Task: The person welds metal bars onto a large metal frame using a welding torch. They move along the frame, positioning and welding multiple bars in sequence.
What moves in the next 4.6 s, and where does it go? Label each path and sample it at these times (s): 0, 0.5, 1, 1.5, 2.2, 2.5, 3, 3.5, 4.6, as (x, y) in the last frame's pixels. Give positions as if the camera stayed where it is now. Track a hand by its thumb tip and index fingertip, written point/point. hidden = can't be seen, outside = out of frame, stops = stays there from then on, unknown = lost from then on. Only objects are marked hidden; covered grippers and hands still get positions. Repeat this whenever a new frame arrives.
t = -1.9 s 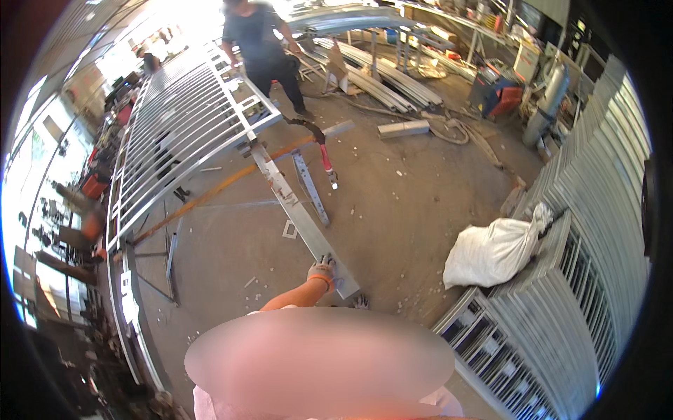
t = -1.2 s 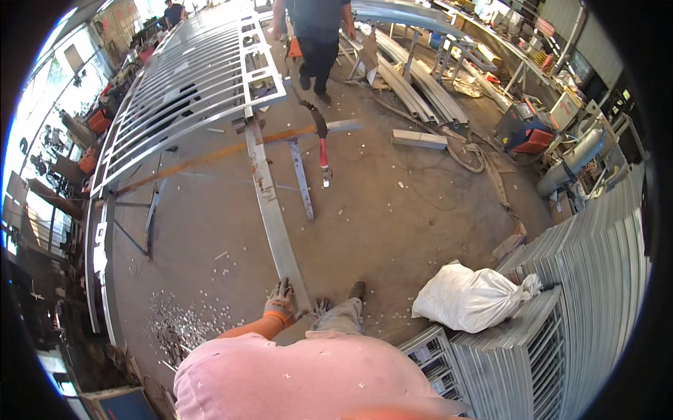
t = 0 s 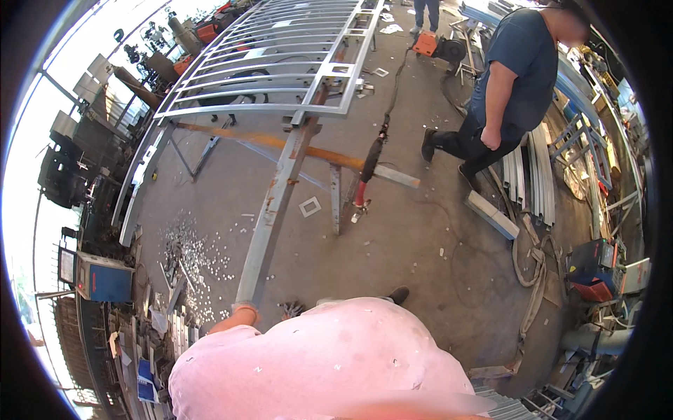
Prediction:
silver welding torch with red and black hose: (360, 207) (360, 207) (356, 218) (341, 223) (362, 175) (350, 194) (272, 214) (198, 173) (111, 95)
orange wire feeder with spool: (427, 45) (427, 45) (427, 45) (427, 45) (427, 45) (427, 45) (445, 27) (450, 37) (464, 52)
left hand: (257, 317)/(249, 305) (362, 243)/(358, 254) (346, 214)/(361, 215) (357, 212)/(358, 213) (398, 188)/(381, 185) (415, 176)/(397, 171) (378, 211)/(351, 197) (254, 237)/(227, 223) (118, 254)/(116, 247)
right hand: (431, 342)/(430, 353) (482, 310)/(477, 317) (510, 288)/(511, 297) (496, 200)/(497, 207) (428, 131)/(419, 106) (420, 133)/(416, 127) (421, 162)/(422, 159) (440, 205)/(437, 196) (444, 178)/(444, 173)

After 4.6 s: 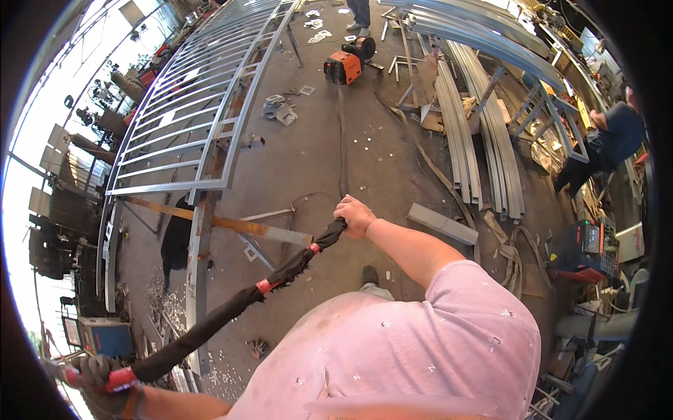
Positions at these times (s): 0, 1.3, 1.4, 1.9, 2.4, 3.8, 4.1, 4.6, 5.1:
silver welding torch with red and black hose: (61, 372) (197, 223) (229, 204) (277, 137) (291, 83) (216, 186) stops
orange wire feeder with spool: (344, 67) (348, 98) (369, 94) stops
left hand: (81, 374)/(80, 370) (230, 250)/(228, 235) (291, 226)/(285, 218) (358, 193)/(344, 191) (260, 246)/(255, 240) (208, 258)/(203, 259) stops
right hand: (340, 228)/(340, 223) (404, 270)/(403, 262) (377, 230)/(376, 224) (263, 162)/(266, 151) (293, 102)/(297, 97) (218, 191)/(216, 186) stops

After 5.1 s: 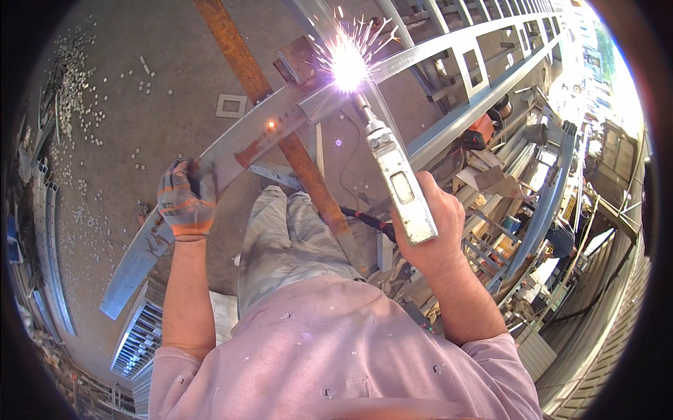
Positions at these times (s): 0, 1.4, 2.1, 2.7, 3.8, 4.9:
silver welding torch with red and black hose: (401, 184) (405, 192) (406, 196) (405, 216) (400, 190) (402, 193)
left hand: (210, 171)/(188, 160) (206, 171)/(184, 161) (205, 169)/(183, 160) (198, 170)/(180, 161) (195, 177)/(178, 166) (195, 173)/(174, 164)
right hand: (401, 207)/(410, 187) (402, 211)/(411, 198) (403, 216)/(411, 204) (400, 231)/(411, 220) (402, 213)/(413, 194) (405, 217)/(415, 198)

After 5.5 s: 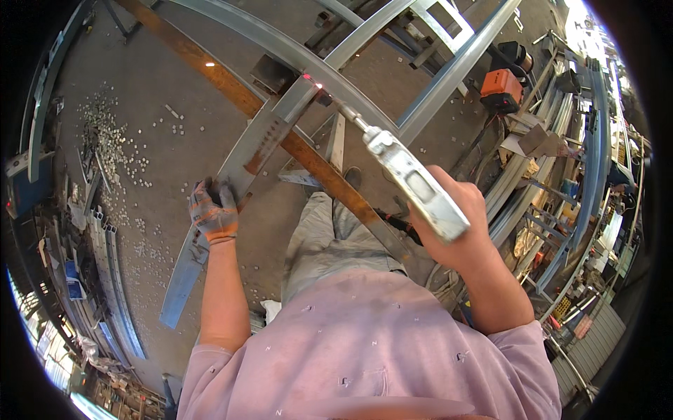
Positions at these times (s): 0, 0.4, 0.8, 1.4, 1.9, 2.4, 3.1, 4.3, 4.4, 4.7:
silver welding torch with red and black hose: (414, 183) (516, 230) (467, 267) (458, 252) (354, 216) (340, 192) (363, 188) (364, 190) (358, 188) (358, 188)
left hand: (226, 188)/(208, 180) (228, 193)/(209, 186) (331, 255)/(326, 238) (358, 319)/(375, 298) (220, 319)/(214, 299) (217, 379)/(201, 349) outside/(217, 402) outside outside/(129, 415) outside
right hand: (417, 205)/(420, 187) (494, 248)/(498, 234) (454, 284)/(459, 269) (426, 347)/(445, 324) (332, 216)/(332, 219) (306, 162)/(303, 162) (310, 158)/(309, 166) (311, 164)/(307, 171) stops

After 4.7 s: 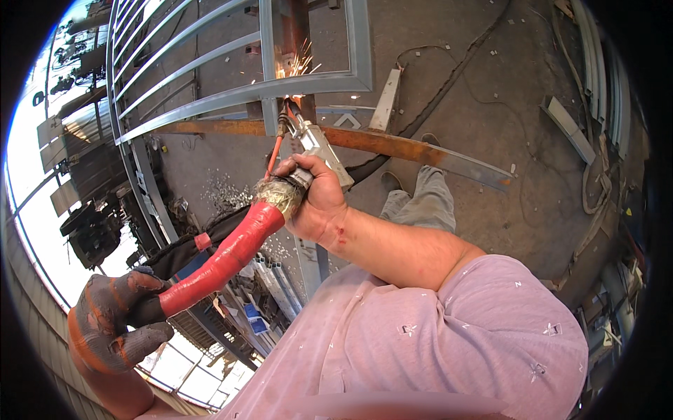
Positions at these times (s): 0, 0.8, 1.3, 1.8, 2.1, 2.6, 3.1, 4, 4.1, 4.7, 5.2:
silver welding torch with red and black hose: (307, 155) (302, 159) (303, 157) (304, 157) (305, 159) (303, 161) (351, 119) (456, 144) (457, 142) (465, 155) (459, 161)
left hand: (160, 338)/(137, 290) (148, 341)/(122, 290) (141, 342)/(120, 293) (143, 348)/(127, 303) (153, 349)/(131, 302) (153, 360)/(130, 315) (268, 362)/(263, 329) (497, 243)/(501, 228) (496, 241)/(503, 224) (493, 245)/(510, 233) (486, 244)/(508, 238)
right hand: (293, 157)/(293, 163) (291, 156)/(287, 168) (290, 157)/(285, 168) (290, 158)/(284, 170) (287, 161)/(283, 172) (283, 163)/(278, 164) (322, 145)/(313, 160) (433, 182)/(435, 160) (433, 180)/(435, 157) (435, 187)/(428, 160) (430, 187)/(426, 164)

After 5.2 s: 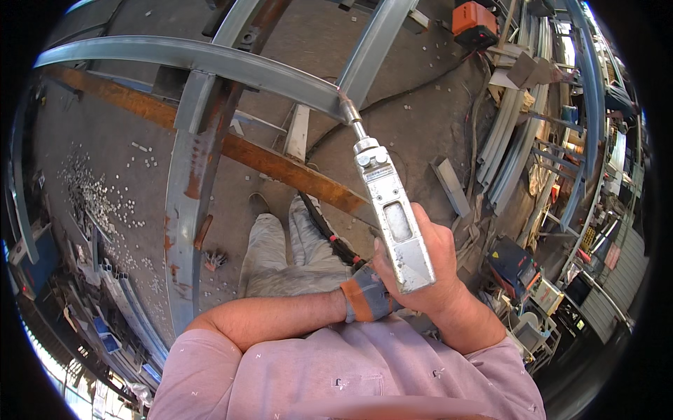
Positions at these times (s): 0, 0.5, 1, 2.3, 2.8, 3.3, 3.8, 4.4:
silver welding torch with red and black hose: (394, 218) (384, 223) (382, 227) (396, 236) (397, 240) (398, 244) (398, 249) (388, 254)
right hand: (381, 248)/(386, 226) (377, 252)/(391, 223) (377, 256)/(394, 227) (383, 260)/(398, 243) (385, 263)/(399, 245) (386, 266)/(399, 248) (387, 271)/(400, 252) (381, 281)/(392, 246)

